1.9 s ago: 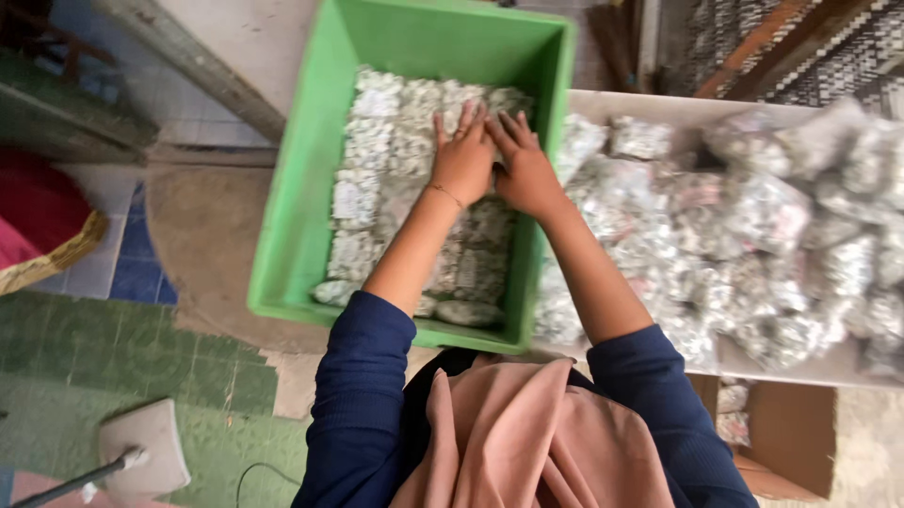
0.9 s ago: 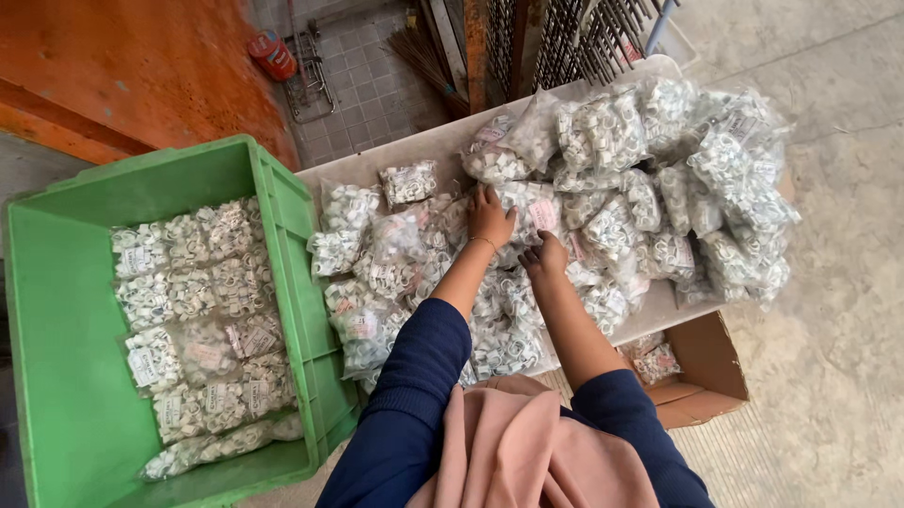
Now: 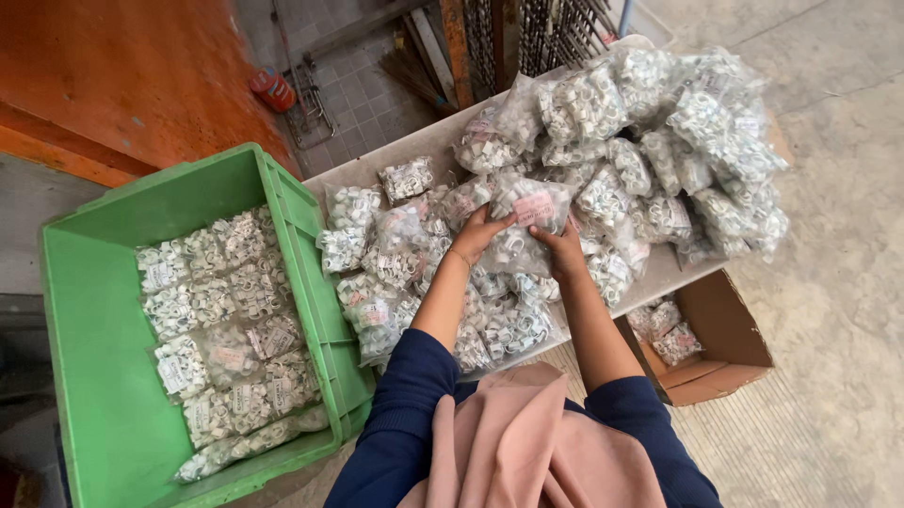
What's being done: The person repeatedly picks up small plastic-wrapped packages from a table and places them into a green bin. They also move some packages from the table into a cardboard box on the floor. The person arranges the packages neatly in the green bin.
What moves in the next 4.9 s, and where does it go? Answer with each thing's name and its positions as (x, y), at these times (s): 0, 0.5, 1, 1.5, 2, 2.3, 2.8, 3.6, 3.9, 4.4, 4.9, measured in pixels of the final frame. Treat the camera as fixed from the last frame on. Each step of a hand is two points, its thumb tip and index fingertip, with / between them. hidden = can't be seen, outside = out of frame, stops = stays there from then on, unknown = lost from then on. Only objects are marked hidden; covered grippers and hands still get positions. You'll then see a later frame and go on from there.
clear bag of white clips with pink label: (525, 220) (561, 288) (639, 359) (723, 372) (691, 337) stops
clear bag of white clips with pink label: (466, 202) (466, 202) (466, 202) (466, 202) (466, 202) (466, 202) (466, 202) (478, 200) (478, 198) (493, 206) (488, 199)
left hand: (532, 213)/(520, 196) (573, 300)/(554, 292) (700, 405)/(673, 366) (860, 425)/(834, 368) (821, 405)/(791, 345) (798, 405)/(778, 347) (815, 337)/(783, 282) (446, 222)/(422, 215) (442, 216)/(431, 213) (463, 198)/(445, 201) (470, 182)/(462, 184)
right hand: (518, 225)/(534, 209) (558, 293)/(577, 287) (680, 374)/(721, 380) (823, 388)/outside (781, 391)/(817, 418) (769, 393)/(802, 411) (768, 321)/(807, 322) (451, 227)/(472, 205) (444, 216)/(483, 186) (456, 204)/(477, 184) (462, 173)/(480, 160)

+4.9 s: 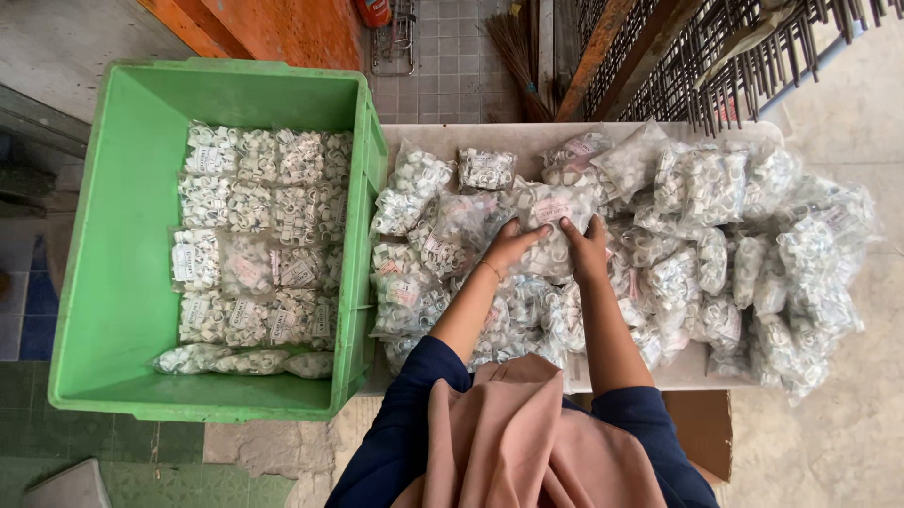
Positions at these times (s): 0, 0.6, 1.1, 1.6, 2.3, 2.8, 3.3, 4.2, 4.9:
clear bag of white clips with pink label: (548, 223) (524, 250) (629, 364) (658, 488) (761, 505) (650, 419) stops
left hand: (563, 225)/(549, 217) (526, 278)/(523, 268) (659, 430)/(663, 383) outside outside outside (801, 491)/(834, 433) (484, 279)/(459, 236) (593, 257)/(559, 236)
right hand: (557, 209)/(576, 199) (501, 288)/(533, 258) (649, 394)/(685, 393) outside outside outside (788, 459)/(828, 466) (465, 264)/(493, 233) (573, 258)/(604, 234)

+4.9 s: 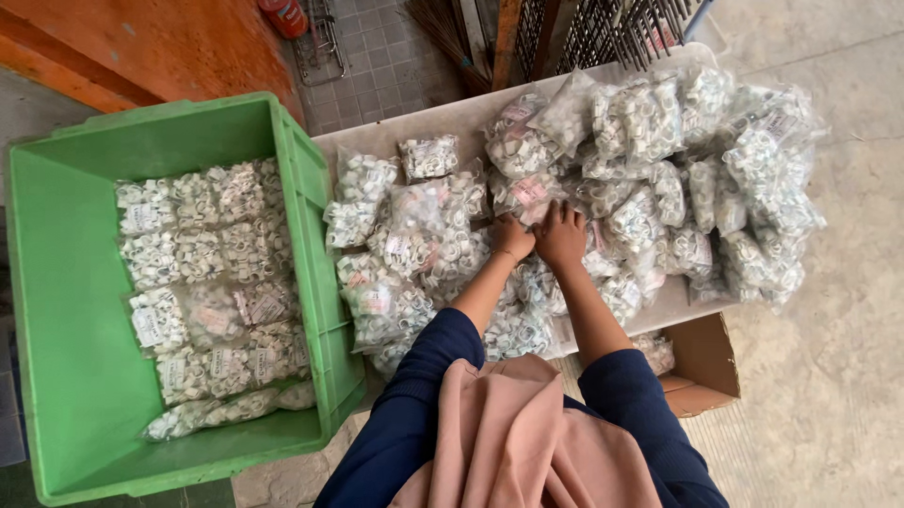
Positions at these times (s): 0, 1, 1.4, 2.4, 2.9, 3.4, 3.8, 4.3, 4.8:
clear bag of white clips with red diamond label: (534, 206) (522, 234) (503, 243) (516, 272) (636, 316) (691, 401) (697, 422) (652, 329) (652, 329)
left hand: (546, 222)/(510, 209) (517, 245)/(514, 231) (490, 279)/(481, 234) (506, 332)/(500, 281) (654, 368)/(652, 329) (765, 463)/(728, 415) (762, 467)/(741, 423) (771, 423)/(802, 383) (734, 424)/(770, 381)
right hand: (528, 227)/(553, 195) (511, 286)/(507, 259) (539, 301)/(532, 245) (499, 321)/(529, 286) (648, 358)/(672, 342) (734, 421)/(755, 424) (741, 437)/(772, 450) (764, 411)/(806, 426) (733, 414)/(774, 419)

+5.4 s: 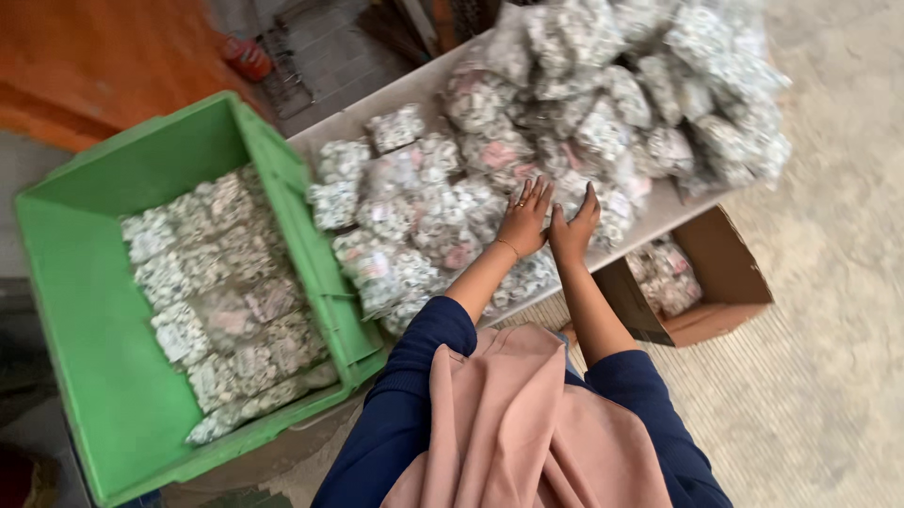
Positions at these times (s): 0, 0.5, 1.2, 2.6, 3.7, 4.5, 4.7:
clear bag of white clips with reddish label: (497, 152) (489, 143) (479, 128) (580, 215) (754, 298) (665, 270) (665, 270)
left hand: (560, 231)/(564, 172) (473, 161)/(451, 138) (467, 123)/(454, 141) (596, 229)/(585, 200) (839, 309)/(794, 269) (806, 281)/(774, 219) (716, 223)/(667, 173)
right hand: (553, 199)/(597, 166) (468, 162)/(496, 131) (472, 128)/(502, 115) (585, 219)/(604, 208) (807, 305)/(857, 318) (754, 270)/(795, 266) (690, 224)/(728, 206)

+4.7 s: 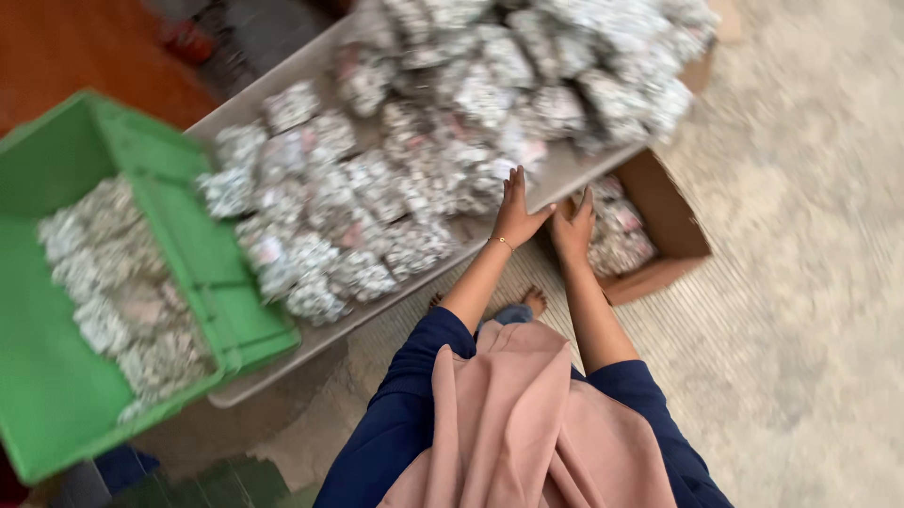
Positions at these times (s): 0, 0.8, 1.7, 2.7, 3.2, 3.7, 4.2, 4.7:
clear bag of white clips with pink label: (374, 183) (347, 187) (433, 159) (603, 199) (666, 204) (602, 231) (602, 231) hidden
left hand: (567, 203)/(524, 153) (281, 212)/(270, 213) (358, 188)/(346, 169) (620, 236)/(633, 174) (712, 262)/(732, 173) (619, 247)/(648, 175) (354, 242)/(307, 196) (260, 200)/(213, 169)
right hand: (551, 204)/(593, 182) (279, 203)/(312, 174) (360, 205)/(386, 156) (602, 215)/(639, 179) (696, 209)/(750, 187) (606, 212)/(638, 180) (334, 234)/(318, 191) (229, 189)/(209, 153)

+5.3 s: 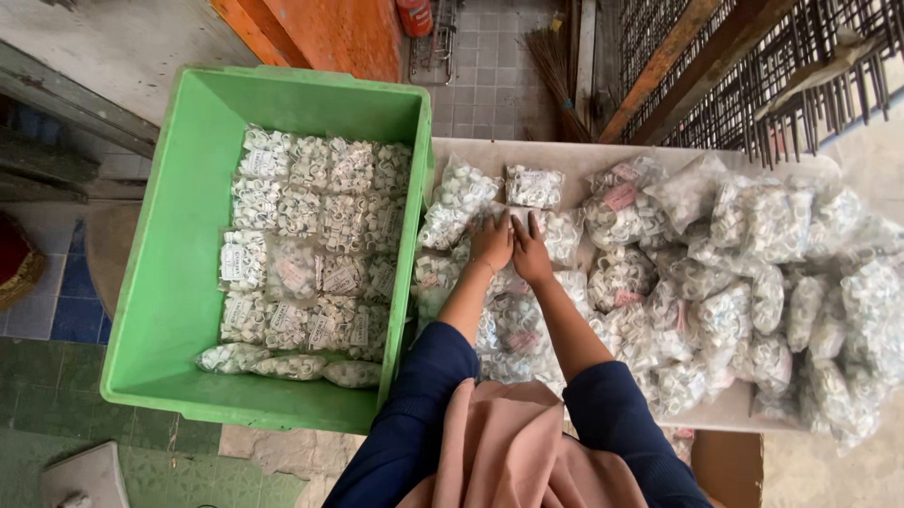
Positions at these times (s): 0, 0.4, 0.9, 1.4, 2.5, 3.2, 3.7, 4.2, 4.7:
cloudy plastic bag of white parts: (520, 226) (524, 203) (480, 233) (299, 301) (268, 278) (288, 263) (287, 262) (289, 264) (274, 282)
left hand: (519, 226)/(515, 201) (516, 216)/(512, 187) (474, 255)/(457, 223) (274, 316)/(272, 292) (293, 305)/(297, 256) (317, 290)/(326, 248) (328, 288)/(329, 245) (329, 291)/(336, 248) (414, 283)/(431, 233)
right hand: (508, 231)/(506, 204) (525, 227)/(539, 200) (471, 247)/(501, 215) (282, 297)/(303, 266) (278, 292)/(280, 244) (308, 281)/(315, 244) (313, 280)/(323, 247) (316, 283)/(327, 251) (427, 284)/(408, 245)

